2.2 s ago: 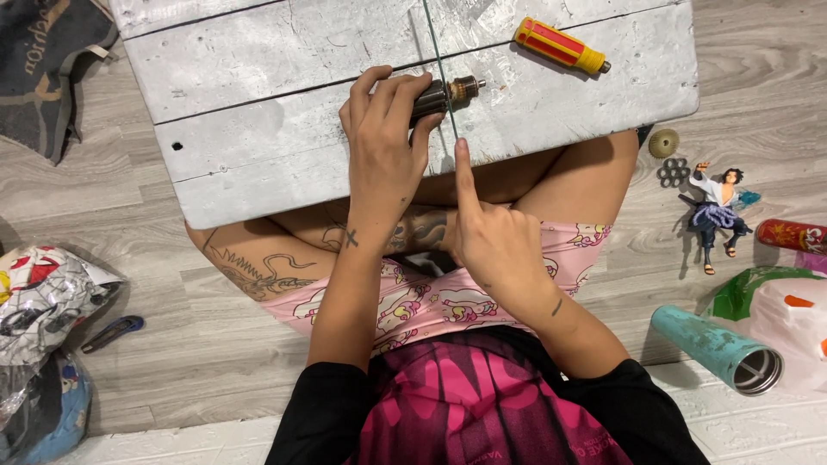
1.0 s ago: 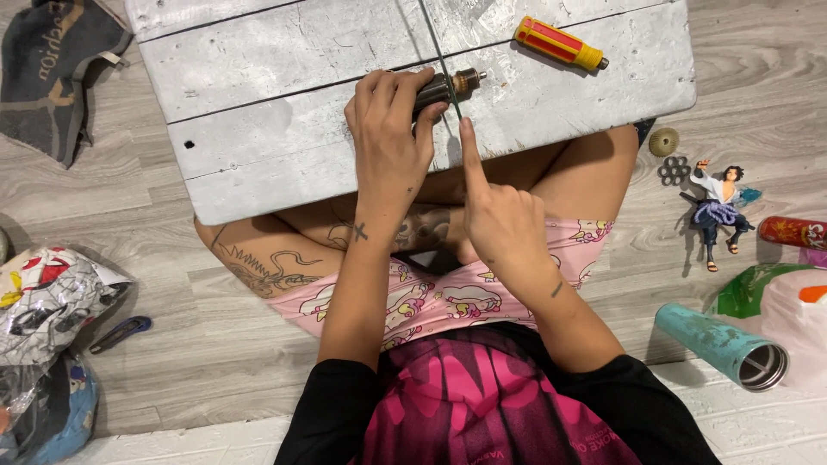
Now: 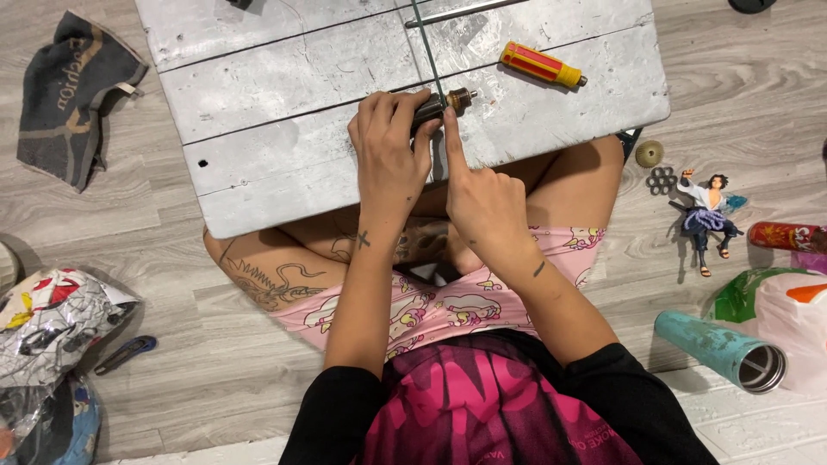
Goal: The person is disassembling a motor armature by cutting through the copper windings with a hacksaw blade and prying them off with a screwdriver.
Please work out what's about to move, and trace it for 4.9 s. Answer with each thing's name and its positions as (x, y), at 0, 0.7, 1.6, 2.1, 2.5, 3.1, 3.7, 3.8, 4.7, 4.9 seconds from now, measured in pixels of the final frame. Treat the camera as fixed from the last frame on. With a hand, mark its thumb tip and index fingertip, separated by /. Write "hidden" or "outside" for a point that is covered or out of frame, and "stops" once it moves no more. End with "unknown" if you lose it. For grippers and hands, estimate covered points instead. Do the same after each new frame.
green hacksaw blade: (430, 54) (437, 77) (426, 52) (419, 37) (432, 62) (465, 153) (450, 85) (447, 77) (446, 61) (447, 79)
right hand: (462, 184)/(459, 111) (479, 216)/(463, 149) (471, 187)/(453, 117) (462, 171)/(445, 101) (468, 199)/(451, 128) (497, 263)/(486, 203) (486, 212)/(473, 145) (483, 199)/(469, 131) (484, 199)/(474, 126) (480, 202)/(468, 132)

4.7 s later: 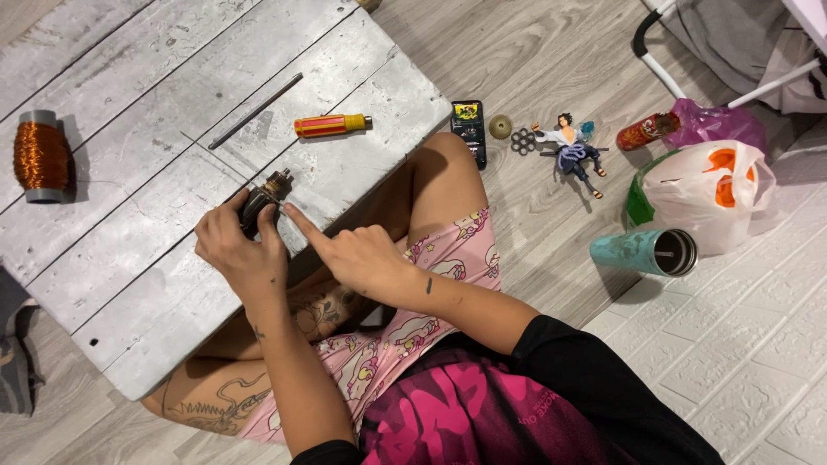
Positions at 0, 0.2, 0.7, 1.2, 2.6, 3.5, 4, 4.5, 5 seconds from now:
green hacksaw blade: (234, 169) (247, 180) (225, 170) (227, 169) (245, 188) (245, 170) (229, 168) (213, 151) (262, 200)
motor armature: (258, 203) (261, 205) (253, 209) (252, 206) (255, 221) (258, 210) (262, 209) (259, 207) (256, 213)
left hand: (273, 204)/(249, 195) (278, 206)/(252, 196) (267, 206)/(244, 196) (268, 205)/(244, 197) (399, 265)/(393, 267) (270, 212)/(247, 199) (275, 212)/(249, 199) (271, 211)/(252, 197) (269, 214)/(246, 203)
right hand: (341, 249)/(294, 201) (340, 253)/(295, 206) (328, 250)/(279, 202) (331, 258)/(284, 209) (345, 230)/(308, 208) (332, 235)/(296, 197) (317, 247)/(279, 204) (304, 234)/(264, 184) (358, 278)/(311, 229)

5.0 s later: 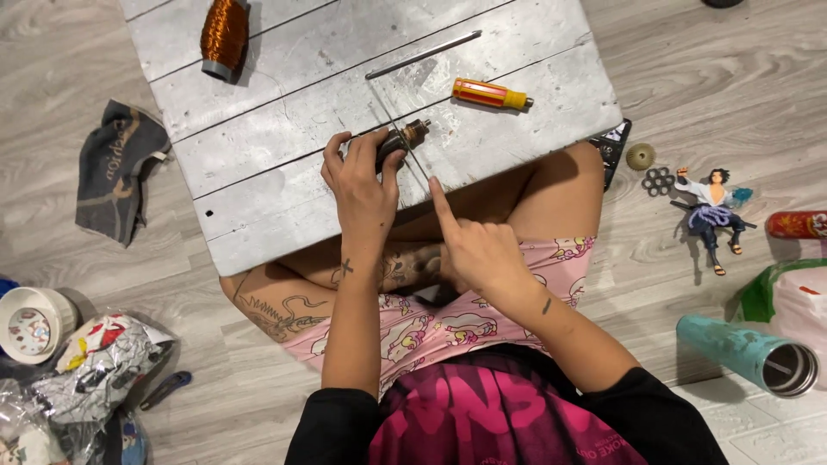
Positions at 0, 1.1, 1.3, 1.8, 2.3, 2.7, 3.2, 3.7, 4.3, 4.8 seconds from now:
green hacksaw blade: (401, 133) (410, 134) (395, 106) (383, 91) (375, 68) (379, 85) (390, 101) (383, 94) (416, 146) (429, 169)
right hand: (455, 246)/(432, 180) (457, 243)/(440, 180) (440, 217)/(427, 154) (430, 196)/(414, 137) (422, 174)/(401, 114) (433, 194)/(410, 130) (448, 212)/(422, 150) (445, 201)/(417, 140) (475, 256)/(448, 200) (484, 266)/(458, 218)

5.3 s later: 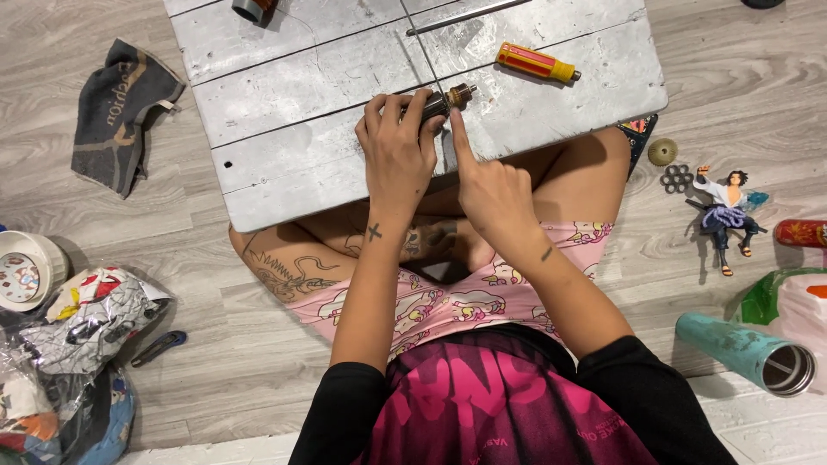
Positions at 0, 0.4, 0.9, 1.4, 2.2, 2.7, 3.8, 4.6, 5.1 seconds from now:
green hacksaw blade: (426, 57) (433, 68) (462, 142) (451, 113) (440, 87) (453, 124) (436, 69) (435, 84) (460, 146)
right hand: (477, 172)/(456, 108) (477, 188)/(467, 123) (500, 248)/(494, 191) (494, 226)/(486, 167) (485, 200)/(470, 140) (492, 233)/(474, 179) (468, 185)/(461, 122) (470, 194)/(456, 131) (492, 251)/(478, 198)

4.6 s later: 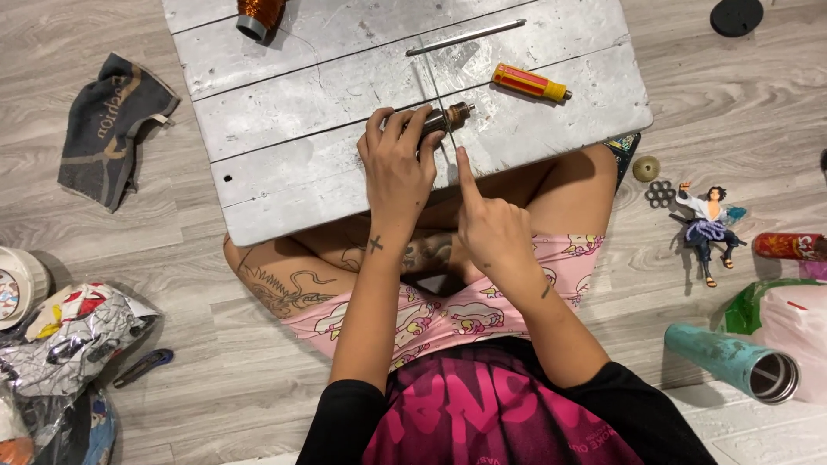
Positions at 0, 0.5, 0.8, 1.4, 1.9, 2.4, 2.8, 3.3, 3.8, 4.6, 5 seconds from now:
green hacksaw blade: (441, 103) (463, 161) (473, 165) (454, 131) (432, 74) (463, 165) (484, 164) (474, 129) (479, 115) (446, 111) (461, 95)
right hand: (472, 208)/(460, 147) (494, 264)/(480, 212) (514, 269)/(503, 216) (491, 237)/(476, 184) (466, 189)/(454, 128) (500, 268)/(483, 216) (515, 260)/(511, 200) (501, 231)/(499, 172) (495, 222)/(491, 171) (488, 217)/(477, 165) (486, 209)/(490, 157)

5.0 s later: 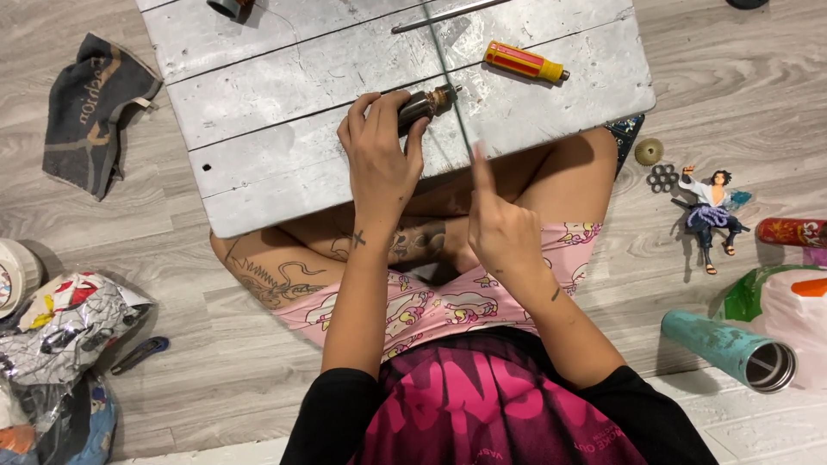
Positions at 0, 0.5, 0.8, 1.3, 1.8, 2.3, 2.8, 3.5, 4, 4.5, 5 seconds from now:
green hacksaw blade: (448, 80) (425, 86) (412, 54) (399, 47) (405, 42) (415, 70) (448, 145) (424, 92) (457, 133) (434, 111) (420, 88)
left hand: (427, 118)/(410, 97) (426, 115)/(412, 88) (427, 117)/(414, 88) (427, 112)/(411, 84) (427, 118)/(413, 92) (426, 119)/(411, 94) (427, 120)/(410, 96) (424, 121)/(410, 93) (426, 119)/(411, 90) (426, 122)/(410, 91) (418, 125)/(401, 70)
right hand: (478, 201)/(480, 146) (464, 209)/(453, 145) (456, 180)/(443, 114) (453, 152)/(432, 98) (443, 141)/(435, 86) (462, 185)/(445, 119) (491, 239)/(473, 185) (466, 212)/(458, 141) (491, 232)/(488, 185) (472, 205)/(471, 155) (466, 191)/(454, 133)

